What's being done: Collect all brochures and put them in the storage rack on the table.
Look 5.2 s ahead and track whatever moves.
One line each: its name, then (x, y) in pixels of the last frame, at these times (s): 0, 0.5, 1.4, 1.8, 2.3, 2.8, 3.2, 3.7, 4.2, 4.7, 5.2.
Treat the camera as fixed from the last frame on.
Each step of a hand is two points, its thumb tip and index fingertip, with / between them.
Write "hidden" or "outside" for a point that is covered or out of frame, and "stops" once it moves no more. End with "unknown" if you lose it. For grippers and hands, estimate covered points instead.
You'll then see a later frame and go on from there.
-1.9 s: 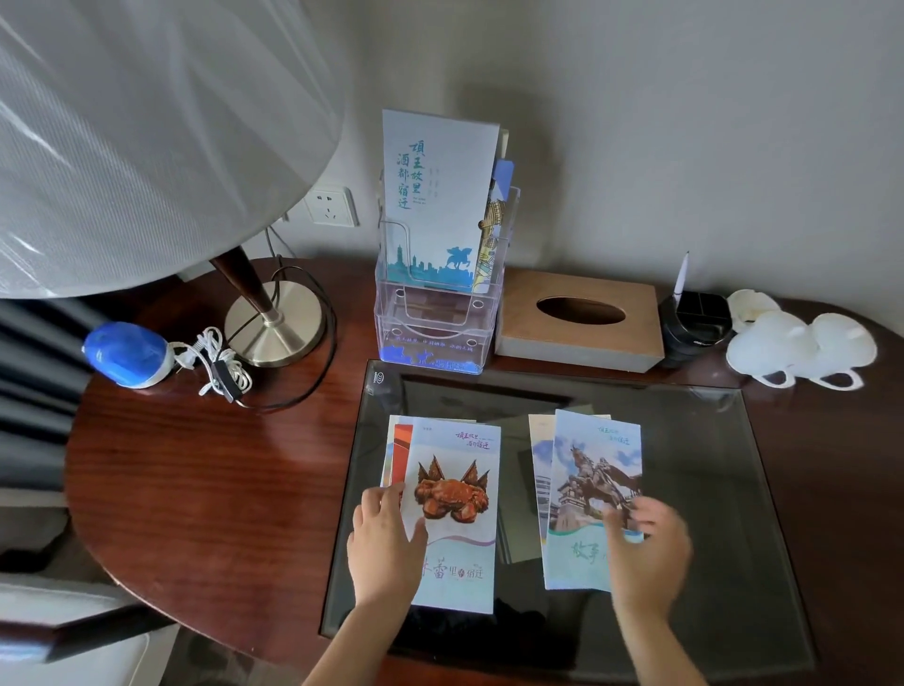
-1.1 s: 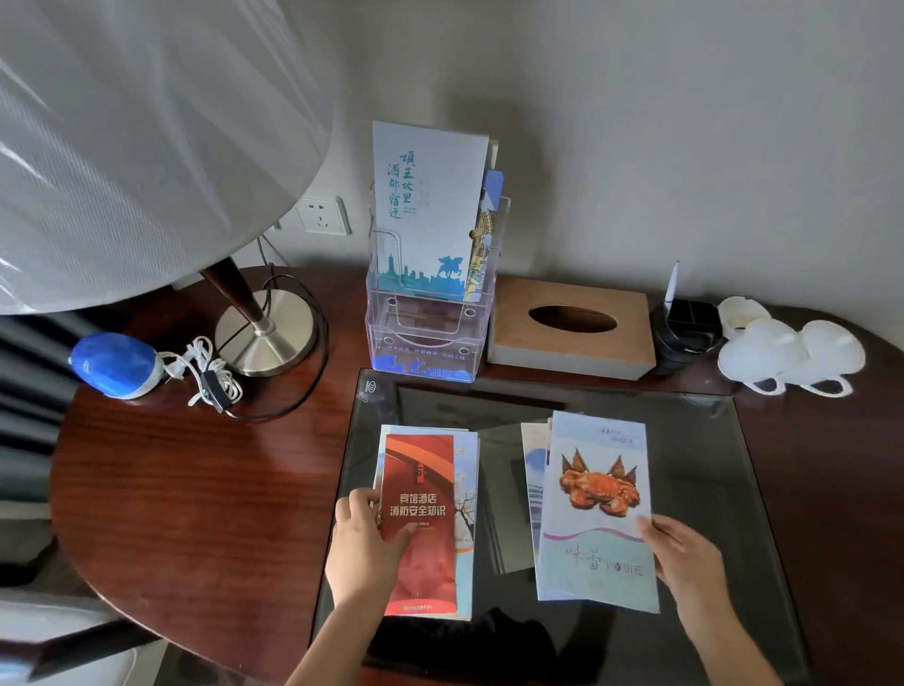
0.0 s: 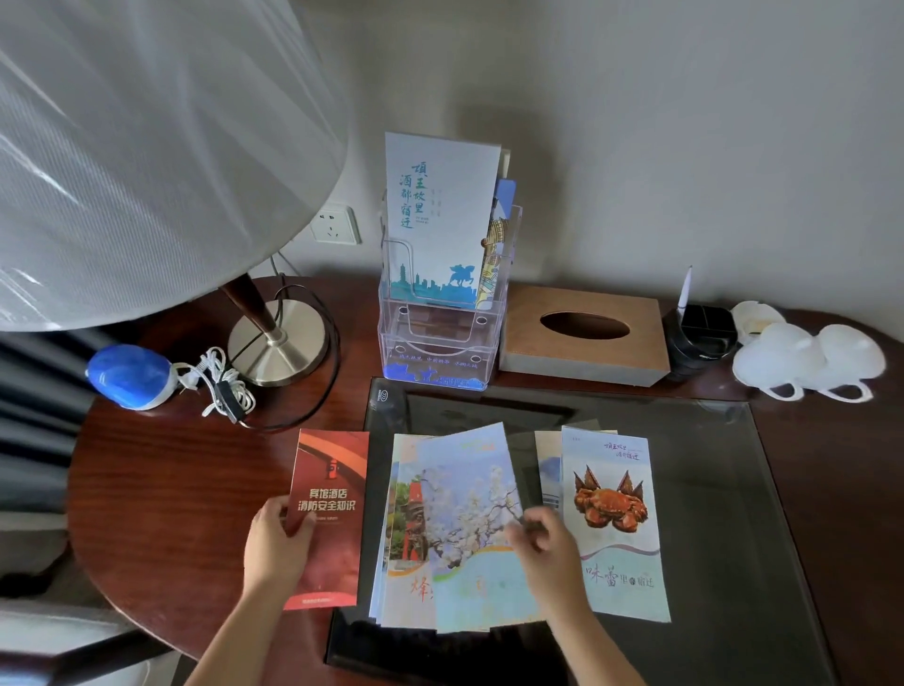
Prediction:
red fire safety brochure: (325, 518) (325, 522) (325, 522) (325, 522) (325, 522) (325, 522) (324, 521) (334, 504) (418, 526) (434, 505) (435, 508)
blue blossom brochure: (477, 528) (627, 524) (655, 476) hidden hidden hidden hidden hidden hidden hidden hidden
pink brochure with red gate: (408, 530) (441, 532) (595, 508) (625, 521) (647, 512) hidden hidden hidden hidden hidden hidden
green landscape brochure: hidden hidden (435, 532) (434, 531) (551, 530) (629, 529) stops
pale blue illustrated booklet: hidden hidden (443, 530) (443, 530) (443, 530) (443, 530) (443, 530) (445, 531) (469, 533) (489, 505) (463, 499)
left hand: (313, 518)/(299, 505) (408, 541)/(384, 500) (416, 537)/(379, 505) (396, 535)/(382, 510) (451, 522)/(455, 515) (443, 535)/(381, 498) (391, 516)/(344, 496) (327, 500)/(320, 510) (409, 531)/(387, 520) (416, 517)/(410, 492) (424, 499)/(419, 478)
right hand: (506, 525)/(514, 533) (660, 529)/(671, 534) (623, 517)/(635, 516) (634, 531)/(656, 522) (584, 545)/(596, 518) (652, 550)/(684, 529) (490, 554)/(498, 524) (475, 545)/(491, 523) (486, 514)/(507, 509) (463, 514)/(481, 488) (464, 508)/(471, 492)

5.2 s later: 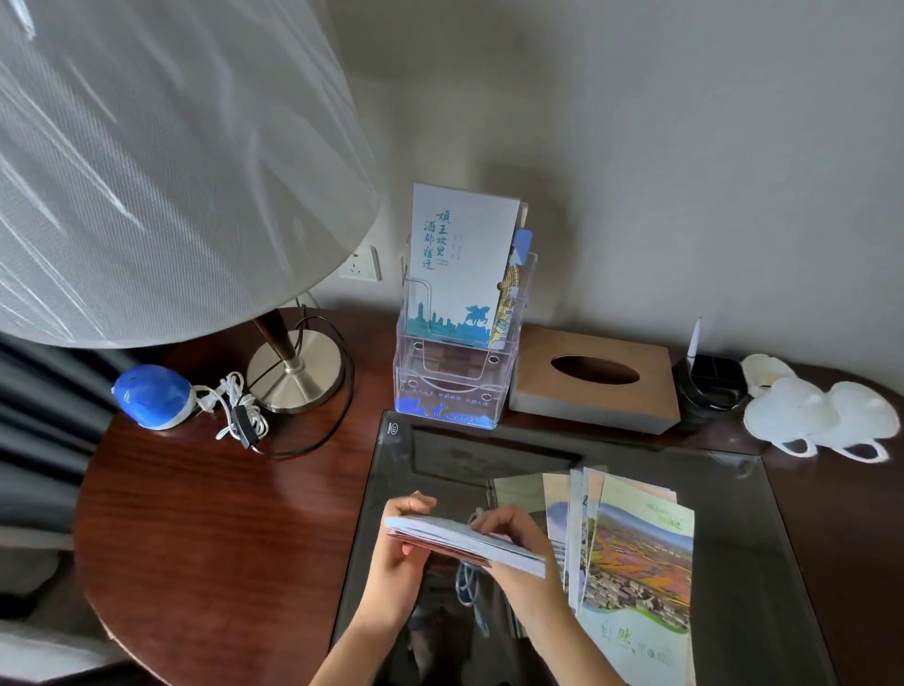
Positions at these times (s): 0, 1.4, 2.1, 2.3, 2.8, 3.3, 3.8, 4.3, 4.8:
red fire safety brochure: (441, 546) (457, 260) (440, 294) (436, 306) stops
pale blue illustrated booklet: (469, 539) (517, 264) (492, 295) (483, 305) (484, 304) (490, 318) (493, 315) stops
left hand: (429, 536)/(425, 514) (416, 276)/(419, 267) (409, 286)/(404, 278) (409, 287)/(398, 283) (401, 279)/(398, 281) (400, 291)/(393, 285) (410, 314)/(412, 318) (399, 293)/(399, 272) (413, 250)/(406, 243)
right hand: (470, 548)/(477, 532) (489, 278)/(502, 257) (470, 313)/(485, 294) (465, 320)/(482, 306) (491, 308)/(505, 301) (508, 309)/(513, 314) (514, 301)/(518, 309) (515, 318)/(521, 310) (503, 318)/(510, 313)

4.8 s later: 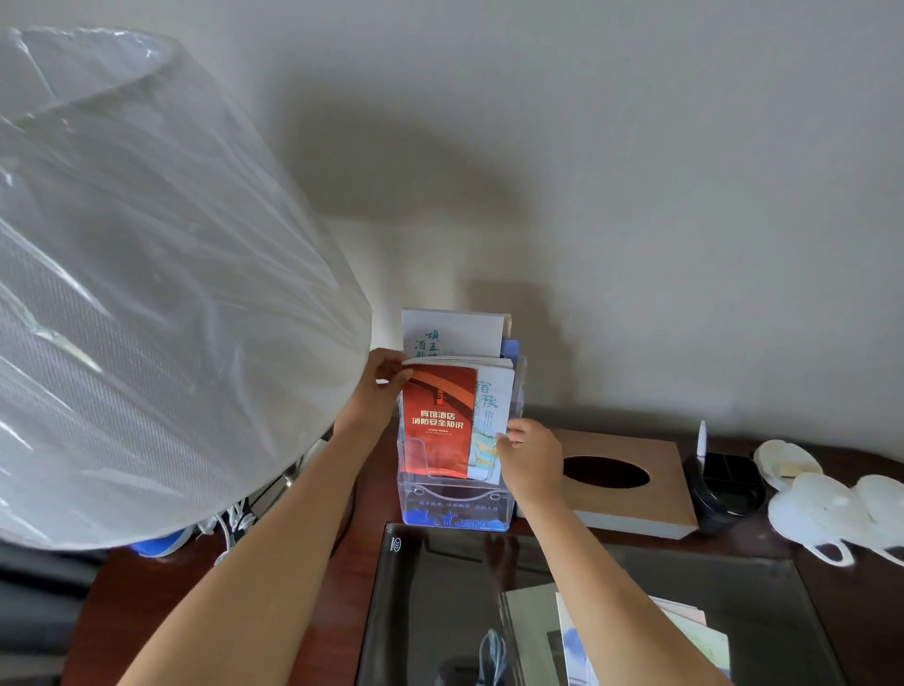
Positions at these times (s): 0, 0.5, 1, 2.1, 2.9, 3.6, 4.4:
green landscape brochure: (703, 652) (703, 652) (703, 652) (614, 667) (544, 580) (444, 452) (448, 465)
left hand: (407, 372)/(400, 363) (406, 373)/(395, 359) (517, 667)/(524, 633) (556, 676)/(573, 615) (494, 574)/(512, 530) (387, 432)/(388, 435) (401, 438)/(397, 424)
right hand: (500, 432)/(508, 423) (506, 433)/(513, 418) outside (611, 663)/(624, 620) (558, 580)/(558, 530) (458, 444)/(463, 421) (486, 453)/(487, 466)

